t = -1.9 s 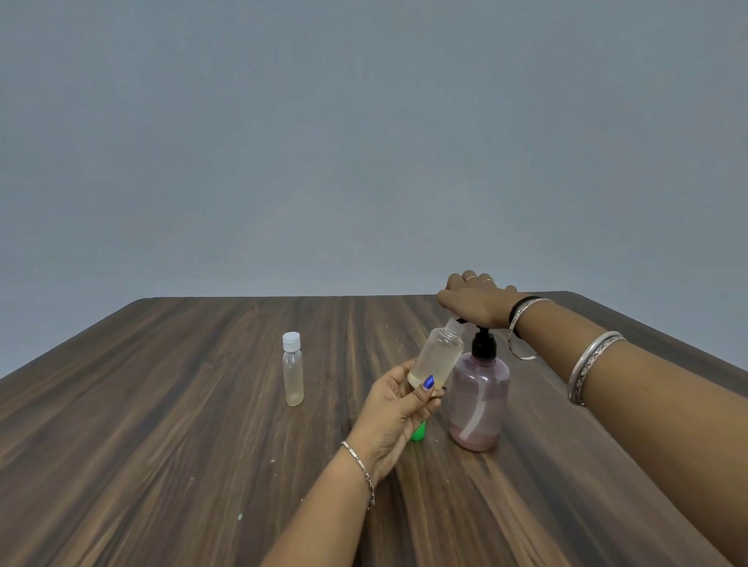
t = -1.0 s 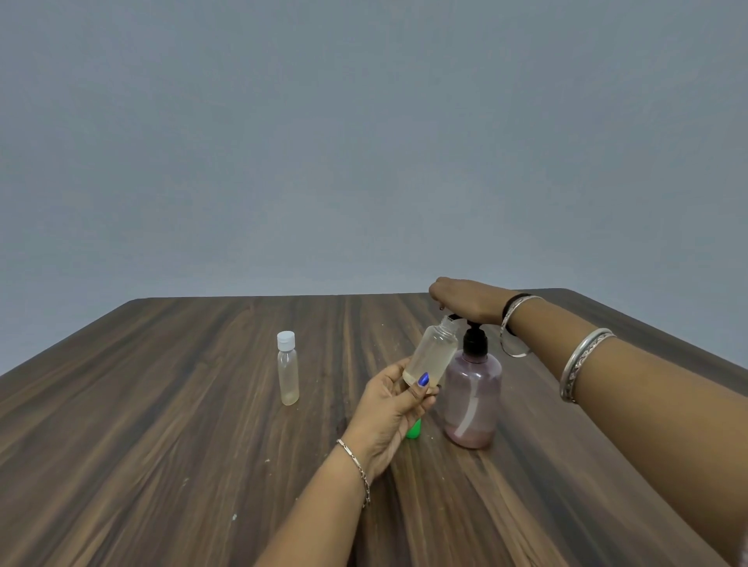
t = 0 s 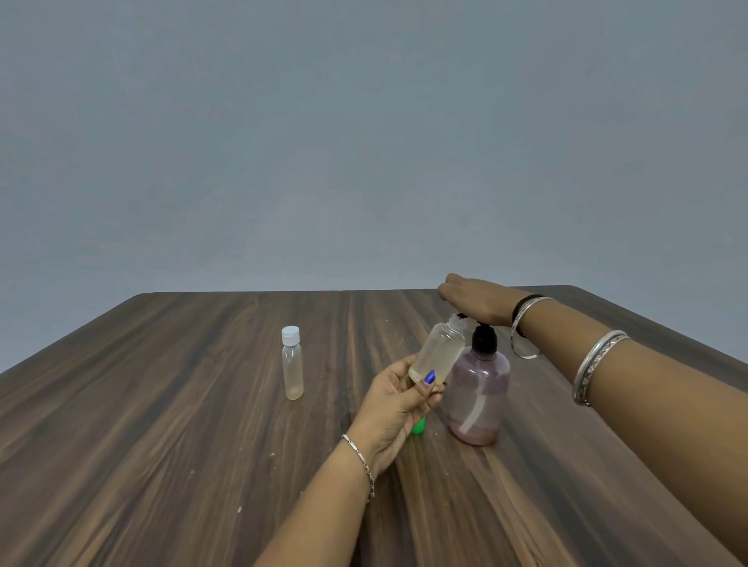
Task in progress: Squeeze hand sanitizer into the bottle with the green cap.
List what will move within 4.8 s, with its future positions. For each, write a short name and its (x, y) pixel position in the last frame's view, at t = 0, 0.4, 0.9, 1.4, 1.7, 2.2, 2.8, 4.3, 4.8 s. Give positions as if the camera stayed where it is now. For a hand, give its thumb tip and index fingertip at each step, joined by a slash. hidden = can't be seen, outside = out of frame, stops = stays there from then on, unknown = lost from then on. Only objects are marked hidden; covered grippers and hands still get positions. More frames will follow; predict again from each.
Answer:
right hand: (444, 288)/(453, 302) (444, 298)/(451, 311) (441, 281)/(434, 264) (437, 291)/(427, 288) (427, 285)/(418, 286) (434, 295)/(432, 307) (435, 290)/(436, 303) (432, 285)/(425, 303) (432, 300)/(430, 316)

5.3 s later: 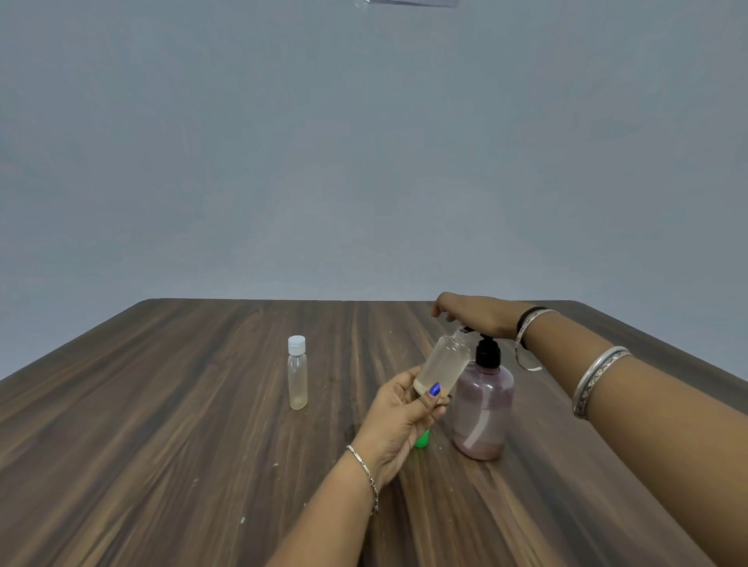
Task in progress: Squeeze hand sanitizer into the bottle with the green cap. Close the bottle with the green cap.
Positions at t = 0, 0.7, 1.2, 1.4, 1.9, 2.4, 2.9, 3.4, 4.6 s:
small clear flat-shouldered bottle: (443, 366) (446, 366) (443, 370) (442, 369) (427, 360) (382, 345) (369, 351) (374, 389) (373, 411)
green cap: (422, 440) (422, 440) (422, 440) (422, 440) (422, 440) (417, 423) (408, 388) (391, 340) (377, 372)
left hand: (443, 396)/(440, 368) (446, 396)/(443, 368) (442, 398)/(438, 370) (443, 398)/(439, 368) (433, 393)/(431, 368) (389, 374)/(382, 353) (386, 379)/(374, 349) (395, 410)/(373, 380) (380, 433)/(373, 402)
right hand: (439, 302)/(436, 318) (441, 302)/(440, 318) (440, 315)/(440, 335) (454, 295)/(440, 316) (507, 322)/(499, 305) (407, 415)/(400, 398) (405, 391)/(390, 364) (384, 348)/(392, 331) (374, 378)/(363, 357)

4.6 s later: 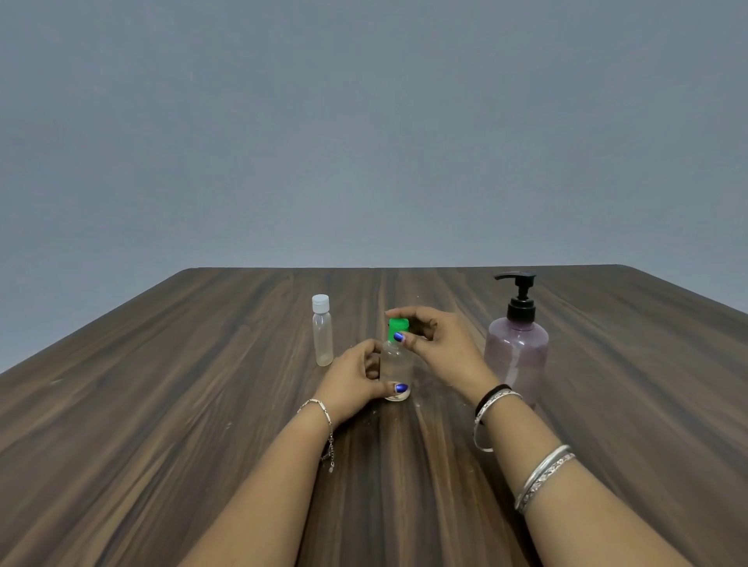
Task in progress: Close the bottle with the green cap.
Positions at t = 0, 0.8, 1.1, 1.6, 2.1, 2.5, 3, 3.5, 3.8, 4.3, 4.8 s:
small clear flat-shouldered bottle: (396, 368) (398, 370) (398, 370) (398, 370) (399, 370) (399, 370) (400, 371) (400, 370) (401, 369) (351, 354) (249, 358)
green cap: (399, 327) (398, 329) (399, 331) (399, 331) (398, 335) (400, 335) (400, 336) (400, 335) (399, 334) (349, 322) (241, 324)
left hand: (404, 389)/(396, 359) (404, 391)/(397, 359) (403, 393)/(397, 362) (404, 392)/(398, 362) (406, 392)/(398, 364) (406, 391)/(399, 364) (408, 393)/(399, 366) (408, 392)/(403, 361) (407, 390)/(398, 366) (360, 378)/(347, 348) (263, 379)/(244, 350)
right hand: (397, 335)/(385, 314) (385, 336)/(391, 319) (388, 338)/(388, 323) (387, 338)/(394, 328) (398, 329)/(397, 327) (397, 333)/(383, 316) (399, 330)/(383, 319) (395, 335)/(383, 322) (393, 334)/(383, 321) (408, 324)/(401, 319) (402, 343)/(397, 335)

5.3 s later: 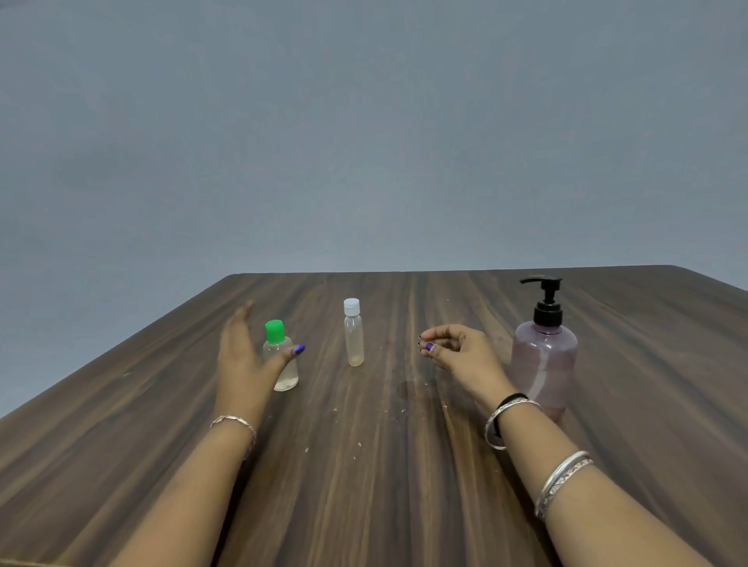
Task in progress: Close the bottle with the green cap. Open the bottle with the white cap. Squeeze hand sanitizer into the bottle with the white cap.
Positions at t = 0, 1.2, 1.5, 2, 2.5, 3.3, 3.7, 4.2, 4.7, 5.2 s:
small clear oval bottle: (354, 339) (430, 369) (424, 366) (420, 366) (420, 366) (422, 371) (405, 359) (394, 352) (421, 344) (496, 329)
white cap: (352, 306) (438, 332) (431, 328) (425, 327) (425, 327) (433, 332) (449, 342) (446, 366) (447, 368) hidden
left hand: (300, 347)/(254, 302) (449, 367)/(434, 339) (443, 367)/(427, 354) (438, 370)/(427, 350) (440, 367)/(429, 350) (442, 375)/(433, 358) (423, 363)/(411, 348) (411, 354)/(400, 338) (441, 347)/(421, 320) (516, 331)/(498, 297)
right hand: (426, 347)/(421, 339) (411, 337)/(420, 324) (416, 334)/(420, 317) (417, 327)/(429, 310) (416, 332)/(416, 317) (422, 335)/(419, 324) (450, 340)/(434, 329) (451, 366)/(438, 353) (528, 274)/(509, 260) (568, 283)/(553, 268)

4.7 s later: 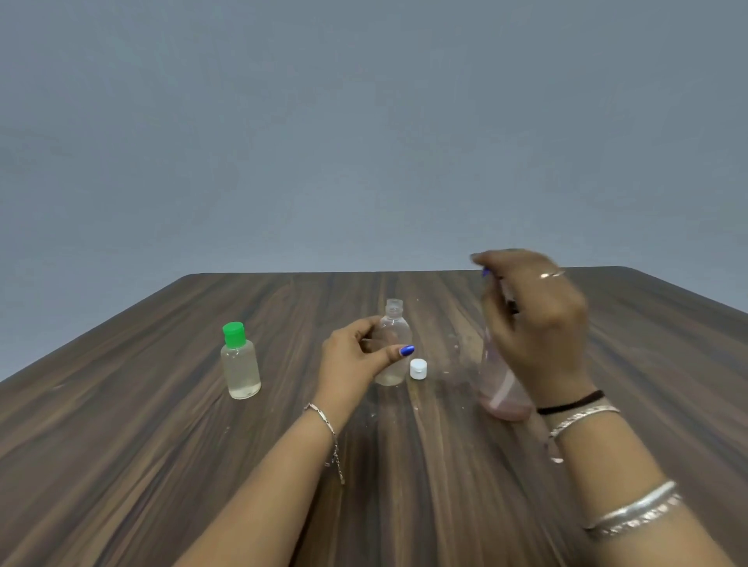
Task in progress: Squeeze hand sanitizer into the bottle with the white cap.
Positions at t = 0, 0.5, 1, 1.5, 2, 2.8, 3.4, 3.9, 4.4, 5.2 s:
small clear oval bottle: (392, 345) (466, 328) (467, 321) (463, 319) (467, 321) (469, 318) (466, 319) (467, 323) (467, 323) (463, 316)
left hand: (412, 347)/(391, 320) (487, 330)/(469, 296) (489, 322)/(480, 283) (483, 321)/(470, 289) (479, 320)/(477, 290) (459, 320)/(463, 305) (455, 319)/(461, 301) (456, 321)/(461, 305) (454, 321)/(459, 306) (441, 329)/(459, 303)
right hand: (500, 271)/(481, 256) (538, 280)/(522, 265) (526, 285)/(506, 269) (505, 290)/(491, 288) (517, 288)/(496, 281) (519, 280)/(504, 281) (517, 279)/(509, 280) (517, 287)/(507, 296) (516, 286)/(505, 296) (527, 291)/(504, 277)

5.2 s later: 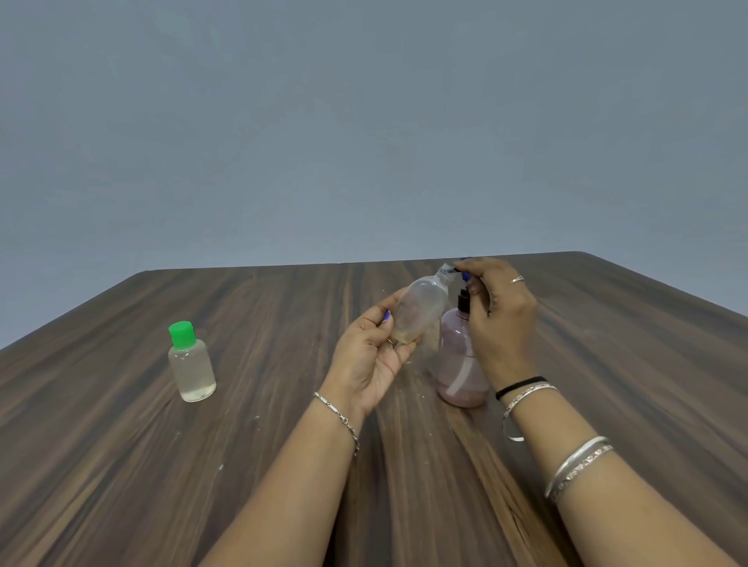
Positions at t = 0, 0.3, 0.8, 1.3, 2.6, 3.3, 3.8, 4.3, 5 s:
right hand: (480, 279)/(459, 265) (468, 285)/(457, 265) (460, 298)/(457, 269) (458, 304)/(464, 248) (457, 306)/(460, 252) (453, 305)/(459, 252) (452, 302)/(457, 252) (453, 303)/(453, 263) (449, 303)/(456, 250)

